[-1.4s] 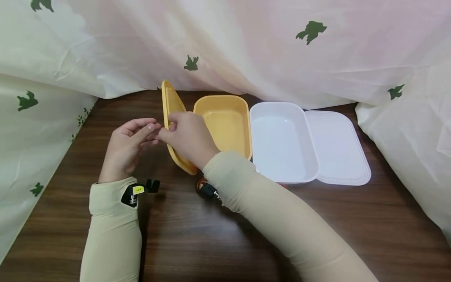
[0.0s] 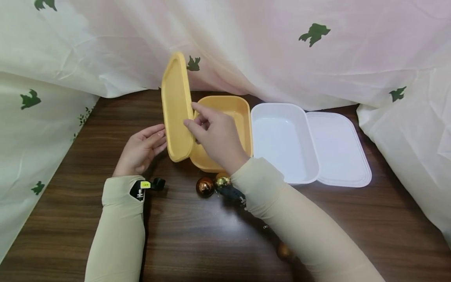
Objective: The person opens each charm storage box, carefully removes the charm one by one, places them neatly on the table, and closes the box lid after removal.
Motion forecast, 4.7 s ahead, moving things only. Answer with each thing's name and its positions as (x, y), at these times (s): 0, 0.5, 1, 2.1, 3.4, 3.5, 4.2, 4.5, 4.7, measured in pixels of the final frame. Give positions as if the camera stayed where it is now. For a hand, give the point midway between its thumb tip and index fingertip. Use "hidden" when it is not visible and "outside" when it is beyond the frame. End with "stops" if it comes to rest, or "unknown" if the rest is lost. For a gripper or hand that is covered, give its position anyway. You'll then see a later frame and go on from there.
yellow box lid: (178, 107) (192, 108) (206, 114) (223, 131) stops
left hand: (165, 128) (167, 126) (177, 127) (195, 136) (195, 139) (195, 139) (196, 136) (199, 137) (202, 138)
right hand: (188, 111) (217, 115) (237, 126) (247, 135) (262, 137) (265, 138) (309, 142) (336, 147) (354, 152)

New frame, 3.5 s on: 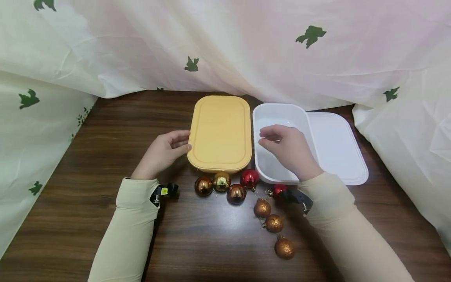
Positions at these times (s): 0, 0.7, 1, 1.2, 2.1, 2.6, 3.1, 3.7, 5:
white box lid: (335, 147) (335, 147) (335, 147) (335, 147) (335, 147) (335, 147) (335, 147) (335, 147) (360, 152)
left hand: (194, 139) (196, 136) (198, 137) (201, 138) (251, 144) (308, 149) (363, 180) (375, 198) (340, 179)
right hand: (263, 137) (306, 141) (332, 146) (349, 151) (372, 168) (380, 170) (377, 172) (372, 171) unknown

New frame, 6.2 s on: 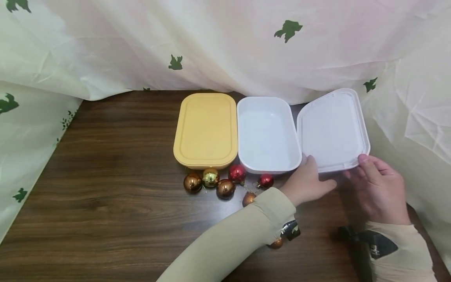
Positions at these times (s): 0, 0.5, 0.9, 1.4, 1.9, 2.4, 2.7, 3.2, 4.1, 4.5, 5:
white box lid: (333, 131) (343, 122) (344, 110) (333, 112) (330, 111) (331, 113) (323, 114) (294, 116) (269, 130) stops
left hand: (330, 167) (355, 156) (359, 140) (340, 137) (333, 133) (326, 137) (300, 135) (268, 136) (246, 151) stops
right hand: (365, 157) (364, 156) (346, 154) (339, 151) (354, 148) (348, 152) (346, 152) (330, 143) (308, 146) stops

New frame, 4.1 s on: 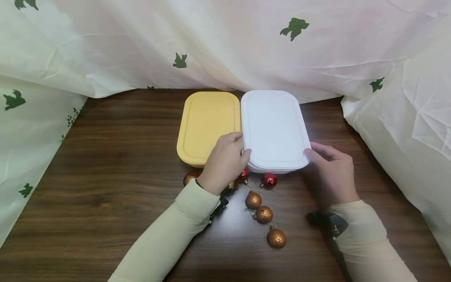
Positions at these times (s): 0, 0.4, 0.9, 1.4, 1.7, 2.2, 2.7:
left hand: (250, 150) (251, 146) (249, 148) (254, 149) (257, 153) (256, 154) (256, 157)

